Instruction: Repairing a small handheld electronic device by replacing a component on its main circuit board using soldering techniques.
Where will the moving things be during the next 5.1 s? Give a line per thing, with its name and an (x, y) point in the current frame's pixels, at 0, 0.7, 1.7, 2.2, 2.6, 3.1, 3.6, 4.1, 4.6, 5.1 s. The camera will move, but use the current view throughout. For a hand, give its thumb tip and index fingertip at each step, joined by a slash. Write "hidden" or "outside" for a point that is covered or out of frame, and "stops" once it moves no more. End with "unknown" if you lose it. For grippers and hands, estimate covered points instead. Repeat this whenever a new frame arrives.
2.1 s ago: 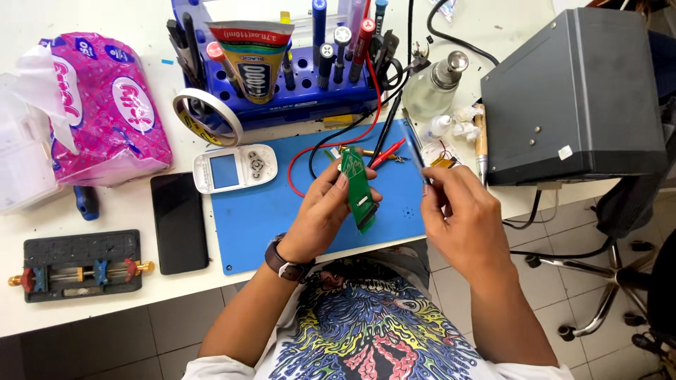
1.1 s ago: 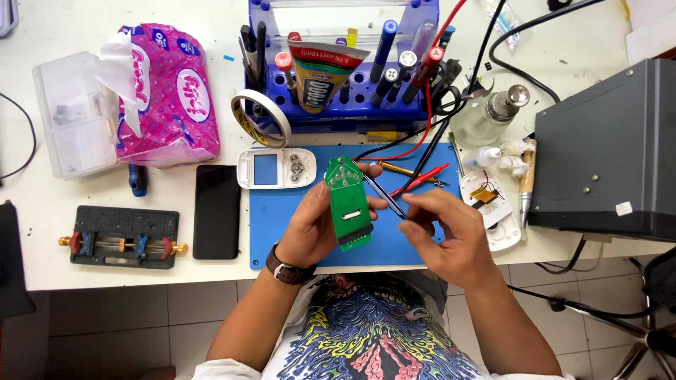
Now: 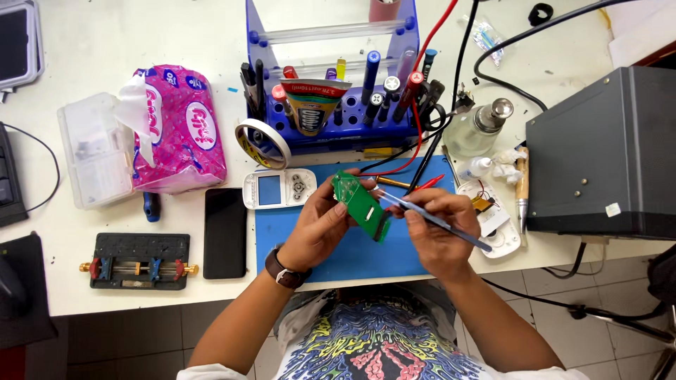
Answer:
green circuit board: (361, 206) (355, 193) (356, 193) (363, 210) (363, 208) (363, 210) (366, 214) (369, 216) (367, 214) (359, 212)
metal tweezers: (433, 218) (403, 235) (392, 249) (430, 240) (404, 234) (399, 233) (403, 229) (409, 227) (400, 239) (387, 237)
clear button dome sheet: (346, 188) (341, 188) (343, 188) (351, 194) (357, 195) (357, 196) (360, 199) (363, 199) (363, 202) (356, 201)
left hand: (345, 204)/(360, 170) (354, 209)/(346, 165) (355, 207)/(344, 166) (356, 212)/(352, 173) (362, 216)/(358, 175) (363, 217)/(358, 175) (366, 220)/(363, 178) (366, 221)/(365, 182) (367, 221)/(365, 182) (361, 218)/(360, 189)
right hand: (408, 213)/(428, 210) (374, 225)/(376, 213) (365, 230)/(364, 221) (412, 208)/(395, 200) (368, 210)/(360, 202) (367, 210)/(359, 209) (363, 210)/(360, 213) (368, 213)/(362, 213) (367, 215)/(364, 212) (361, 215)/(358, 216)

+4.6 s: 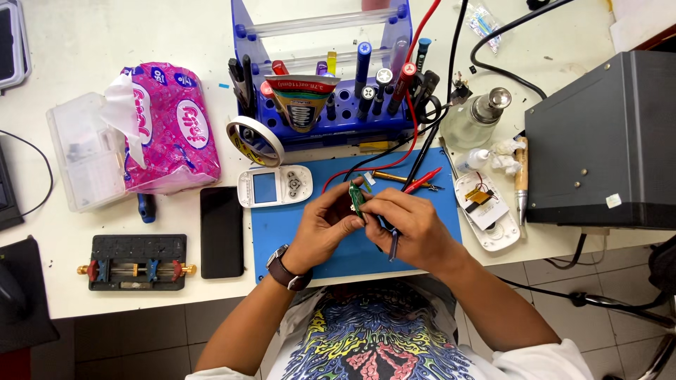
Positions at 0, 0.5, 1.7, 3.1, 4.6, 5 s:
green circuit board: (362, 211) (355, 209) (359, 213) (360, 222) (352, 219) (351, 218)
metal tweezers: (395, 236) (382, 234) (392, 220) (396, 203) (403, 197) (401, 202)
left hand: (363, 218)/(360, 178) (357, 215)/(355, 185) (360, 223)/(357, 189) (350, 222)/(354, 185) (338, 200)/(355, 175) (334, 194)/(356, 172)
right hand: (361, 213)/(358, 209) (356, 212)/(353, 214) (373, 200)/(369, 203) (357, 205)/(358, 213) (362, 194)/(361, 201) (357, 199)/(358, 190)

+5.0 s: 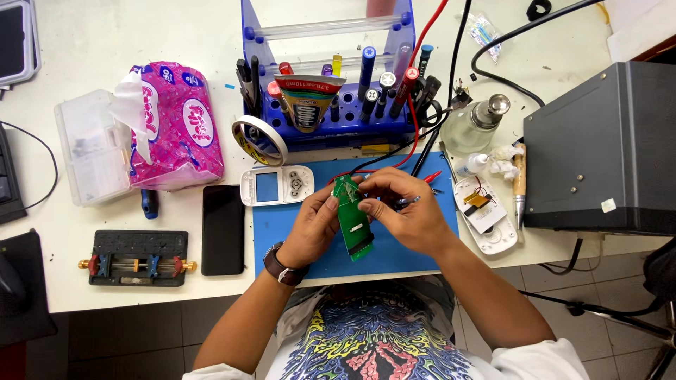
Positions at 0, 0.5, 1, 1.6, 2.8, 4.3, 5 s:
green circuit board: (353, 218) (349, 218) (350, 217) (351, 219) (354, 215) (337, 217) (338, 215)
metal tweezers: (402, 203) (396, 215) (374, 229) (374, 227) (375, 220) (407, 200) (426, 180)
clear button dome sheet: (351, 192) (351, 195) (350, 191) (353, 191) (350, 187) (368, 180) (380, 167)
left hand: (337, 194)/(358, 173) (332, 198)/(360, 189) (335, 195)/(360, 183) (337, 193)/(360, 180) (340, 195)/(355, 172) (328, 190)/(361, 181) (325, 189)/(357, 178)
right hand: (360, 199)/(361, 190) (353, 204)/(356, 189) (355, 196)/(352, 194) (359, 196)/(359, 197) (357, 191)/(353, 193) (376, 180)/(374, 185) (389, 171)/(388, 170)

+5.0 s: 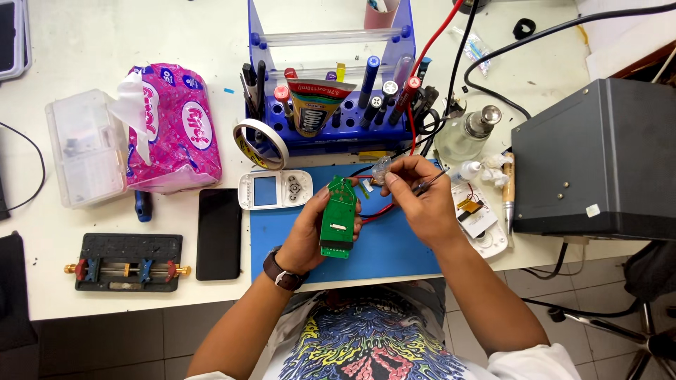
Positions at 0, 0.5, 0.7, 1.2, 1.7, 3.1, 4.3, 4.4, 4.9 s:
green circuit board: (338, 217) (339, 214) (339, 214) (338, 214) (339, 216) (340, 212) (338, 234) (336, 233) (335, 244)
metal tweezers: (425, 184) (428, 171) (425, 171) (423, 169) (380, 175) (375, 177) (408, 224) (406, 225) (393, 239)
clear button dome sheet: (380, 170) (386, 161) (384, 162) (383, 160) (385, 142) hidden (381, 138) stops
left hand: (326, 191)/(356, 181) (326, 188)/(355, 181) (326, 187)/(354, 179) (326, 188)/(355, 179) (329, 190)/(357, 181) (328, 186)/(355, 177) (339, 237)/(341, 220) (341, 247)/(341, 222) (331, 257)/(337, 228)
right hand: (389, 174)/(388, 174) (392, 166)/(393, 159) (391, 168)/(393, 159) (390, 166)/(390, 157) (395, 153)/(385, 142) (378, 151)/(377, 135) (389, 233)/(382, 219) (384, 233)/(379, 222) (363, 237)/(363, 236)

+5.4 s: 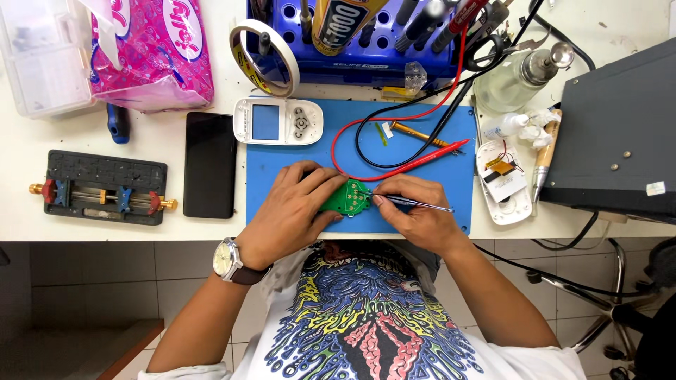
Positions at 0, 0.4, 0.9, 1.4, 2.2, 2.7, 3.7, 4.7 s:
green circuit board: (343, 198) (343, 198) (343, 197) (324, 189) (345, 192) (354, 176) (338, 184) (313, 199)
metal tweezers: (409, 202) (409, 200) (411, 200) (408, 187) (400, 185) stops
eraser in yellow sleeve: (397, 92) (397, 92) (397, 92) (397, 92) (393, 94) (390, 94) (381, 129) (331, 199)
left hand: (338, 213)/(346, 180) (338, 213)/(347, 180) (338, 213)/(347, 181) (332, 206)/(337, 166) (349, 207)/(351, 170) (357, 191)/(362, 153) (337, 199)/(342, 159) (321, 216)/(316, 182)
right hand: (375, 195)/(374, 198) (376, 193)/(374, 196) (377, 193)/(375, 197) (407, 189)/(401, 175) (396, 120)/(377, 101) (396, 114)/(388, 105) (382, 130)/(379, 120) (334, 200)/(327, 192)

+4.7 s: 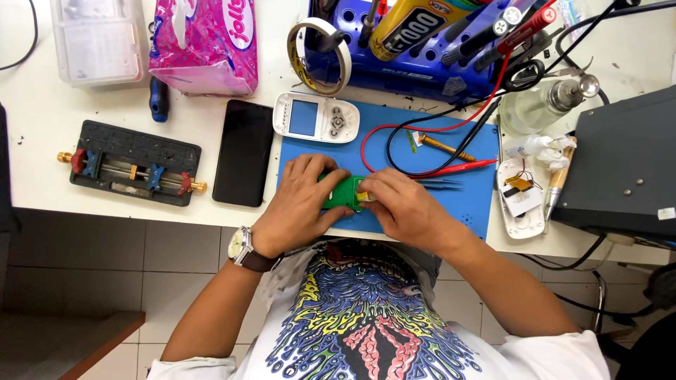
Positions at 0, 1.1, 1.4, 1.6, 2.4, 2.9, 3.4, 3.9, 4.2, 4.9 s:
green circuit board: (341, 194) (344, 198) (342, 196) (344, 198) (345, 200) (342, 199) (344, 198) (344, 199) (347, 198) (358, 192)
eraser in yellow sleeve: (365, 193) (371, 181) (373, 178) (382, 182) (374, 194) (372, 204) (369, 208) (372, 209) (388, 197) (389, 190)
left hand: (347, 211)/(346, 177) (349, 213)/(346, 180) (350, 212)/(347, 180) (351, 215)/(349, 181) (351, 217)/(348, 182) (348, 217)/(347, 182) (349, 217)/(349, 183) (350, 215)/(348, 183) (349, 215)/(349, 181) (365, 212)/(355, 169)
right hand: (363, 196)/(357, 188) (367, 186)/(362, 174) (369, 187)/(367, 174) (377, 191)/(375, 179) (370, 200)/(366, 190) (367, 207)/(362, 196) (366, 207)/(358, 201) (368, 210)/(359, 202) (382, 204)/(376, 195) (377, 194)/(392, 186)

